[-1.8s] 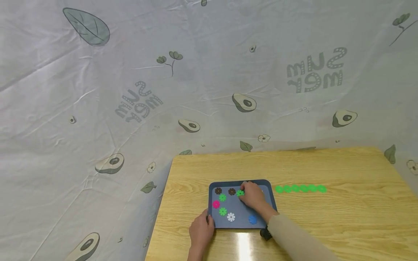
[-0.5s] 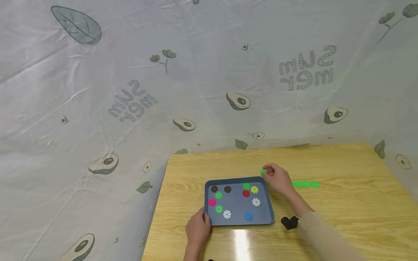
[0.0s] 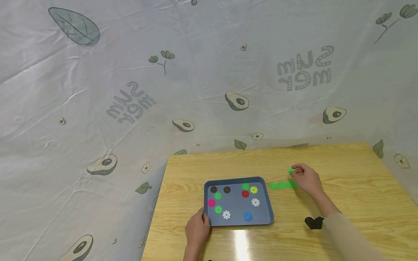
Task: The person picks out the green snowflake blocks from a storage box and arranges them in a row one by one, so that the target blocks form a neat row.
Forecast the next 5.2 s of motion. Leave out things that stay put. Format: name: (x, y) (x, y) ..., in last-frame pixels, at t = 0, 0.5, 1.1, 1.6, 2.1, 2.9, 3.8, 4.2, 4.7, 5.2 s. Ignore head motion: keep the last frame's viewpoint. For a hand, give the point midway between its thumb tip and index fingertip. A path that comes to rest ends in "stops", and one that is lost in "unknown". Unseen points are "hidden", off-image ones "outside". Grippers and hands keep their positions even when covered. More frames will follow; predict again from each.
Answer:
green snowflake block: (291, 171) (320, 177) (323, 181) stops
green snowflake block: (218, 210) (218, 210) (218, 210) (218, 210) (218, 210) (218, 210) (218, 210) (219, 208) (219, 208) (224, 197)
right hand: (294, 170) (324, 175) (328, 180) (328, 180) (311, 177) (241, 189) (221, 207) (221, 209) (220, 208) (225, 199)

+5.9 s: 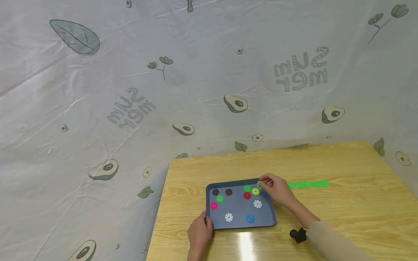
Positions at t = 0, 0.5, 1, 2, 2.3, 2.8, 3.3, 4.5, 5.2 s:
green snowflake block: (260, 183) (302, 177) (331, 178) (332, 181) stops
right hand: (263, 182) (306, 174) (337, 175) (340, 181) (332, 178) (287, 177) (242, 187) (223, 198) (225, 194)

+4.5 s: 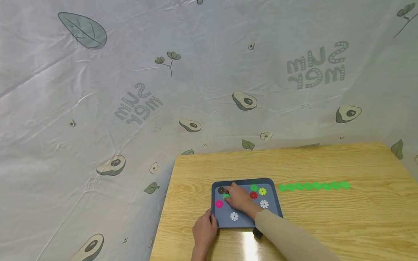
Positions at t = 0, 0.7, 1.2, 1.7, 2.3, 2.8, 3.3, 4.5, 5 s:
green snowflake block: (226, 196) (229, 194) (246, 180) (284, 171) (338, 174) (355, 181) (354, 183) stops
right hand: (229, 197) (231, 194) (249, 181) (285, 170) (341, 171) (361, 178) (361, 180) (303, 176) (260, 183)

